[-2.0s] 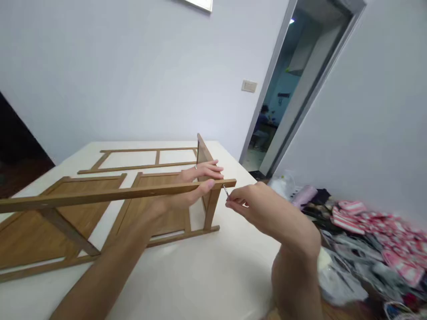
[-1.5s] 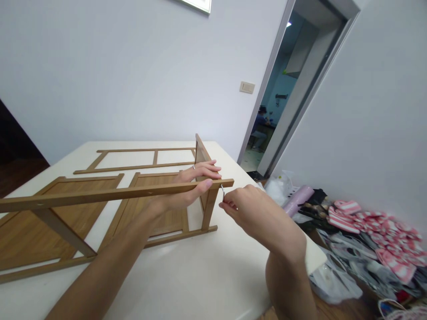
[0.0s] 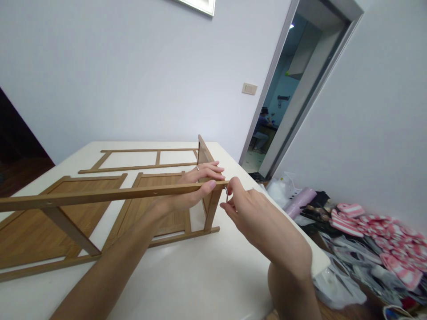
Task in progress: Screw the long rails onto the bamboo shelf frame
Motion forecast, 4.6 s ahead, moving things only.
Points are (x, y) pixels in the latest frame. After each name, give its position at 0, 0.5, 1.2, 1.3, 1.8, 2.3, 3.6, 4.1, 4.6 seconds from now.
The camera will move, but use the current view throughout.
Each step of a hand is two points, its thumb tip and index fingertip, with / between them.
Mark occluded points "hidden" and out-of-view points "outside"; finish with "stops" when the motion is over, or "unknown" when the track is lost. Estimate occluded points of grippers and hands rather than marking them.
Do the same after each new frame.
right hand: (231, 203)/(228, 198) (227, 208)/(220, 209) (225, 205)/(223, 213) (226, 205)/(223, 213) (229, 207)/(225, 218) (228, 208)/(219, 214) (228, 207)/(220, 213) (217, 205)/(210, 197) (214, 200)/(208, 197)

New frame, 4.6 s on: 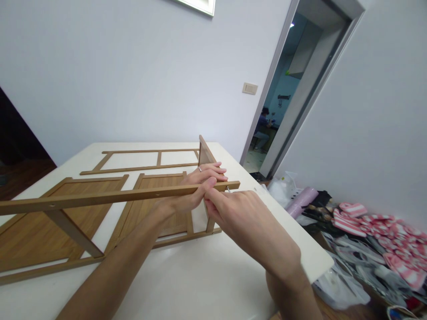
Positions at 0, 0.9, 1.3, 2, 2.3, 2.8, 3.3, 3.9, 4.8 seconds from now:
silver hex key: (228, 189) hidden hidden (229, 189) (229, 189) (231, 188) (236, 186) (238, 187) (235, 189)
right hand: (217, 202)/(211, 198) (218, 191)/(218, 198) (222, 185)/(221, 187) (235, 180)/(236, 183) (234, 179)/(236, 182) (236, 178)/(238, 182) (244, 179)/(244, 182) (254, 185)/(252, 187) (245, 185)/(240, 191)

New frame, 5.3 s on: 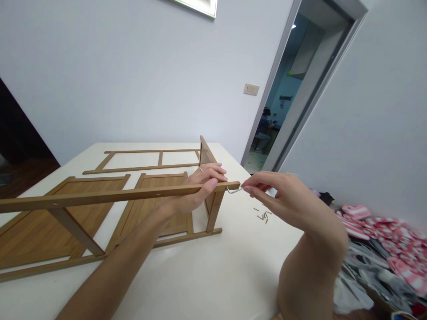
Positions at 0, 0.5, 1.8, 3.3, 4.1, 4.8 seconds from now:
right hand: (246, 187)/(243, 194) (247, 187)/(242, 189) (240, 195)/(239, 194) (239, 198)/(240, 199) (238, 200)/(240, 200) (238, 202)/(239, 199)

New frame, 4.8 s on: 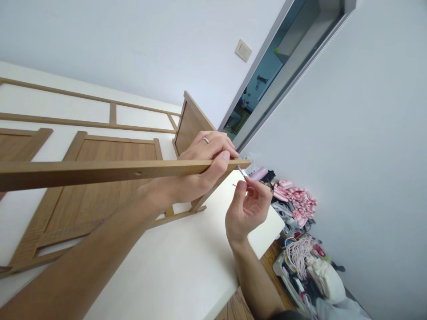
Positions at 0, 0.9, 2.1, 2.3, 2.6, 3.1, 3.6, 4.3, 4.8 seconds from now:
silver hex key: (242, 174) (241, 174) (246, 175) (239, 196) (224, 191) (211, 208) (185, 211) (151, 214) hidden
bamboo shelf panel: (105, 191) (105, 191) (105, 191) (105, 191) (105, 191) (105, 191) (105, 191) (105, 191) (131, 176)
left hand: (226, 151)/(234, 161) (226, 152)/(234, 161) (227, 154)/(236, 160) (228, 153)/(237, 160) (231, 152)/(238, 156) (163, 211)/(149, 216) outside (30, 246)/(42, 231) (72, 220)/(58, 233)
right hand: (242, 183)/(247, 180) (241, 184)/(244, 181) (248, 184)/(248, 180) (240, 192)/(239, 189) (231, 195)/(225, 197) (219, 205)/(217, 216) (173, 234)/(186, 242) (129, 193)/(135, 197) (170, 176)/(166, 177)

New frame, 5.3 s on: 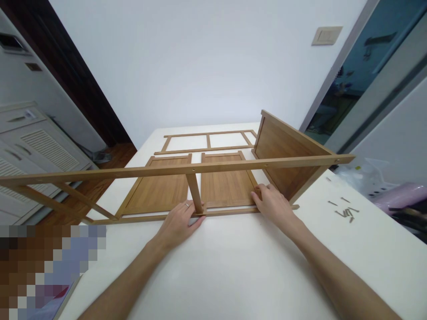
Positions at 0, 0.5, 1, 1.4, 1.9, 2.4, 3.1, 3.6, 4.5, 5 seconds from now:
silver hex key: hidden hidden hidden (267, 201) (248, 207) (224, 213) hidden hidden hidden hidden
bamboo shelf panel: (227, 182) (227, 181) (226, 181) (227, 181) (226, 170) (220, 164) (201, 161) stops
left hand: (203, 215)/(203, 209) (204, 216)/(204, 209) (205, 215)/(206, 208) (205, 215)/(206, 207) (207, 213)/(206, 204) (211, 212)/(206, 194) (206, 205)/(204, 186) (203, 207)/(195, 185) (204, 208)/(197, 191) (210, 222)/(206, 206)
right hand: (254, 192)/(256, 192) (255, 190)/(258, 184) (260, 194)/(255, 186) (259, 184)/(259, 179) (264, 172)/(258, 169) (227, 185)/(226, 172) (208, 199)/(203, 189) (225, 192)/(219, 197) (353, 212)/(357, 204) (345, 214)/(351, 207)

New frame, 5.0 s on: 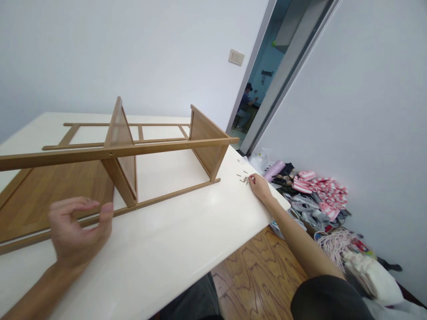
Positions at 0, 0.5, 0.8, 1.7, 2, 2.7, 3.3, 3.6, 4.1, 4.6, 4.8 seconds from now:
silver hex key: hidden hidden hidden hidden (207, 195) (179, 195) (155, 195) (155, 204) (157, 199) (155, 205) (152, 206)
small metal screw: (250, 179) (248, 174) (228, 193) (221, 197) hidden hidden hidden (149, 206) (146, 204) (144, 209) (145, 209)
left hand: (139, 209)/(134, 196) (208, 203)/(207, 199) (227, 197)/(227, 189) (220, 199)/(219, 196) (185, 199)/(187, 197) (126, 192)/(126, 210) (139, 197)/(142, 206) (149, 207)/(150, 208) (141, 206)/(144, 203) (141, 211)/(146, 208) (143, 212)/(144, 209)
right hand: (245, 180)/(249, 175) (245, 179)/(248, 174) (232, 192)/(229, 191) (223, 200)/(219, 199) (210, 194)/(198, 190) (158, 190)/(165, 198) (159, 191)/(159, 187) (157, 198)/(157, 199) (157, 202)/(159, 196) (151, 210)/(156, 213) (151, 209)/(150, 212)

